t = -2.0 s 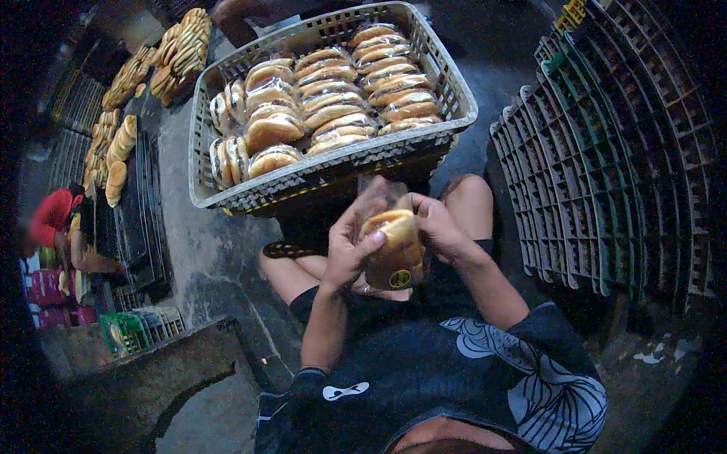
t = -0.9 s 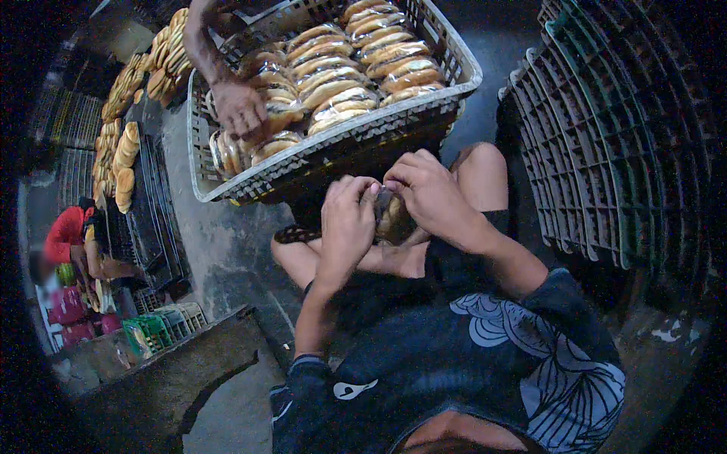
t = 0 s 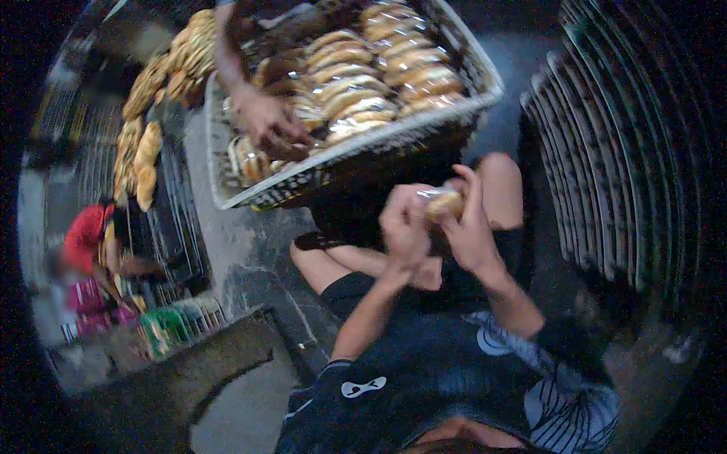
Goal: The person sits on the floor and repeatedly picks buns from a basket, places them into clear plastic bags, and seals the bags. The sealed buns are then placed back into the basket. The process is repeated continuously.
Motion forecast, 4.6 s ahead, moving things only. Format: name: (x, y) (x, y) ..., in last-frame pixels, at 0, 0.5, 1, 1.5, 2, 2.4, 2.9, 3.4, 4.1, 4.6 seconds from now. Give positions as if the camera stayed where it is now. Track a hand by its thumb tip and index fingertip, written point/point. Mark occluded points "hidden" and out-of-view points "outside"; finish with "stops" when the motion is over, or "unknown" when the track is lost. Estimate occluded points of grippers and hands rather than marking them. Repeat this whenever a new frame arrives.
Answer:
bagged filled bun: (443, 205) (415, 217) (399, 211) (417, 199) (306, 16) (309, 35) stops
bagged filled bun: hidden hidden hidden (292, 108) (292, 108) (296, 109) (371, 201) (391, 224) (388, 270) (400, 257)
left hand: (412, 196)/(421, 195) (373, 192)/(385, 190) (363, 195)/(373, 194) (398, 197)/(387, 185) (311, 16)/(298, 1) (300, 124)/(285, 89) (339, 236)/(315, 183) (372, 268)/(353, 208) (362, 226)/(367, 222) (384, 222)/(377, 213)
right hand: (433, 207)/(453, 180) (513, 202)/(521, 203) (531, 197)/(528, 196) (398, 179)/(399, 173) (379, 118)/(404, 101) (383, 108)/(406, 102) (391, 222)/(394, 177) (428, 238)/(432, 242) (374, 225)/(370, 220) (384, 219)/(385, 210)

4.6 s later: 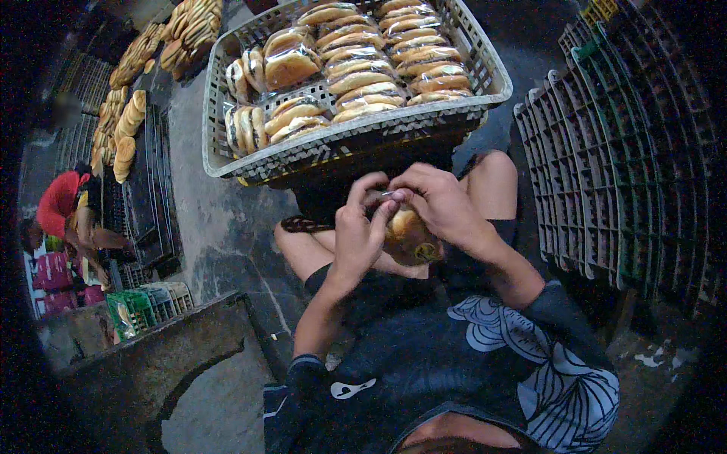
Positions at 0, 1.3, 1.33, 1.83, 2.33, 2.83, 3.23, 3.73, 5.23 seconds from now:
bagged filled bun: (411, 235) (409, 198) (397, 201) (415, 187) (288, 60) (291, 91) stops
bagged filled bun: (292, 69) (292, 69) (292, 69) (292, 69) (291, 64) (290, 57) (369, 184) (399, 223) (402, 219)
left hand: (393, 200)/(387, 191) (371, 178)/(383, 172) (372, 178)/(382, 173) (387, 182)/(389, 162) (281, 64)/(279, 64) (308, 74)/(296, 50) (366, 212)/(337, 162) (373, 211)/(384, 163) (410, 184)/(409, 189)
right hand: (396, 196)/(397, 187) (515, 224)/(518, 222) (515, 216)/(516, 212) (394, 161)/(389, 157) (338, 111)/(358, 86) (343, 107)/(360, 92) (406, 185)/(401, 161) (427, 165)/(413, 183) (415, 214)/(422, 189)

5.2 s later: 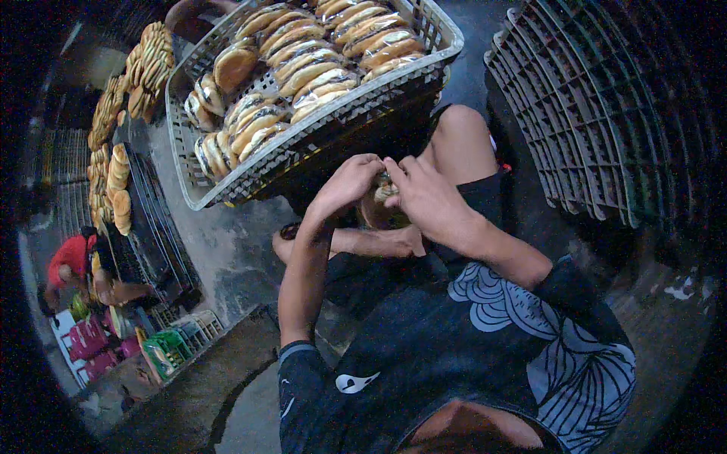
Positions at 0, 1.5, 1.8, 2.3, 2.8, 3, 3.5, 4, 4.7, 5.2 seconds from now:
bagged filled bun: (384, 202) (384, 165) (304, 108) (248, 85) stops
bagged filled bun: (235, 66) (235, 66) (235, 66) (244, 56) (262, 57) (344, 160) (386, 204) (385, 230) (394, 221) (411, 208)
left hand: (383, 165)/(385, 170) (358, 169)/(355, 151) (245, 108)/(265, 107) (252, 58)/(246, 51) (264, 83)/(242, 70) (316, 197)/(302, 157) (366, 212)/(357, 157) (373, 212)/(371, 185) (378, 186)/(369, 168) (393, 177)/(400, 169)
right hand: (391, 196)/(394, 168) (370, 147)/(365, 134) (302, 131)/(309, 106) (307, 83)/(326, 50) (348, 44)/(321, 57) (378, 153)/(366, 117) (436, 164)/(428, 178) (392, 191)/(387, 179) (387, 175)/(384, 171) (419, 186)/(422, 167)

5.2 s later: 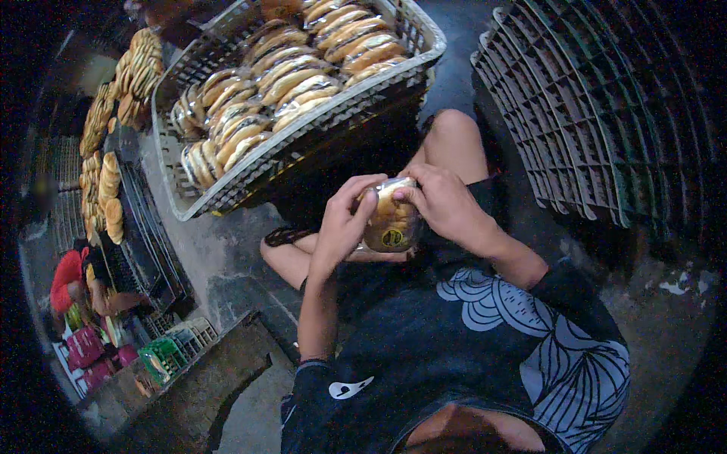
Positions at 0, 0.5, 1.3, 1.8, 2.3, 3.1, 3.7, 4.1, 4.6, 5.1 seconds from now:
bagged filled bun: (281, 7) (281, 7) (281, 7) (281, 7) (281, 7) (280, 1) (253, 36) (275, 20) (264, 20) (264, 20)
bagged filled bun: (391, 218) (412, 191) (377, 191) (321, 141) (219, 72) (213, 74) stops
left hand: (372, 186)/(379, 177) (374, 170)/(378, 165) (358, 200)/(361, 176) (268, 145)/(289, 136) (212, 53)/(207, 54) outside (226, 37)/(230, 47) (254, 28)/(252, 37) (282, 37)/(267, 25) (213, 242)/(195, 238)
right hand: (399, 194)/(402, 174) (494, 158)/(497, 157) (377, 178)/(369, 169) (315, 161)/(316, 140) (312, 82)/(333, 62) (316, 77)/(337, 64) (321, 74)/(336, 69) (322, 73)/(332, 66) (323, 69)/(335, 60) (307, 91)/(325, 57)

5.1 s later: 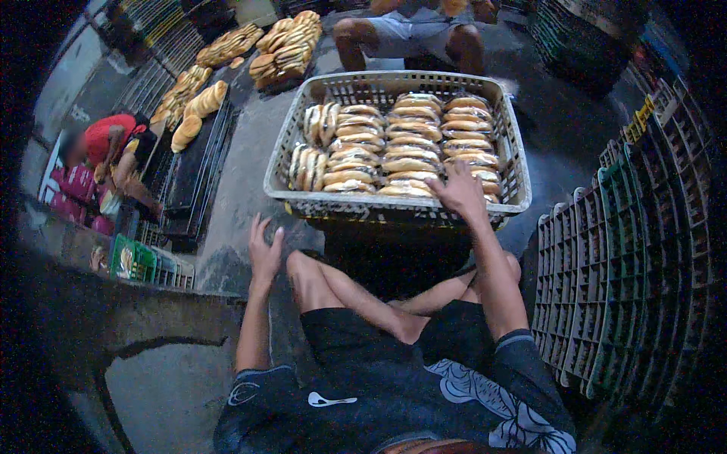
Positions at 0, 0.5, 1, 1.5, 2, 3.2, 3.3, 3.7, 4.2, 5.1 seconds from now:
left hand: (280, 227)/(267, 212) (413, 317)/(405, 327) (356, 298)/(365, 303) (288, 291)/(304, 296) (207, 251)/(219, 254) (265, 190)/(261, 186) (268, 190)/(266, 185) (271, 192)/(268, 185) (268, 192)/(265, 183) (270, 189)/(264, 191)
right hand: (425, 181)/(447, 164) (431, 179)/(456, 163) (431, 179)/(455, 168) (433, 176)/(456, 166) (514, 185)/(528, 180) (514, 182)/(520, 185) (517, 184)/(522, 187) (520, 185)/(525, 186) (518, 183)/(522, 185) (525, 199)/(529, 172)

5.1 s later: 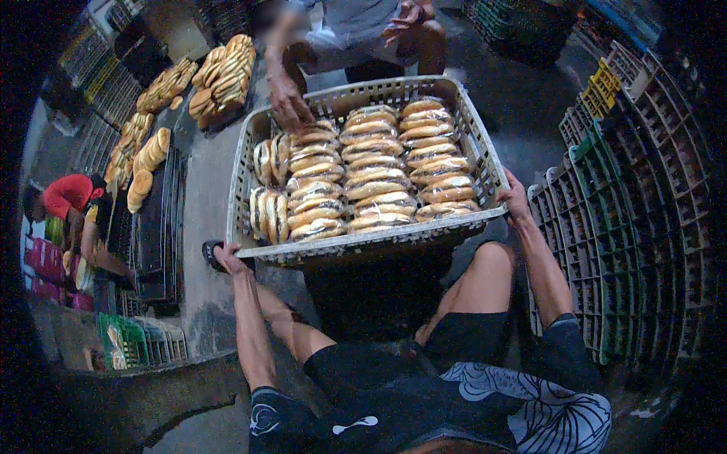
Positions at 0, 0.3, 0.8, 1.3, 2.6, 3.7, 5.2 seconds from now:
gray plastic basket: (366, 173) (381, 177) (396, 255) (597, 238) (534, 187) hidden hidden
bagged filled bun: hidden hidden hidden hidden (379, 214) (379, 211) (328, 260)
left hand: (235, 245)/(230, 248) (241, 236)/(238, 232) (302, 190)/(306, 178) (551, 230)/(565, 190) (367, 206)/(358, 195) (293, 223)/(274, 220) (330, 264)/(332, 245)
right hand: (499, 196)/(496, 167) (505, 212)/(503, 171) (548, 352)/(582, 338) (664, 345)/(677, 354) (498, 201)/(518, 188) (383, 213)/(388, 207) (343, 238)/(341, 242)

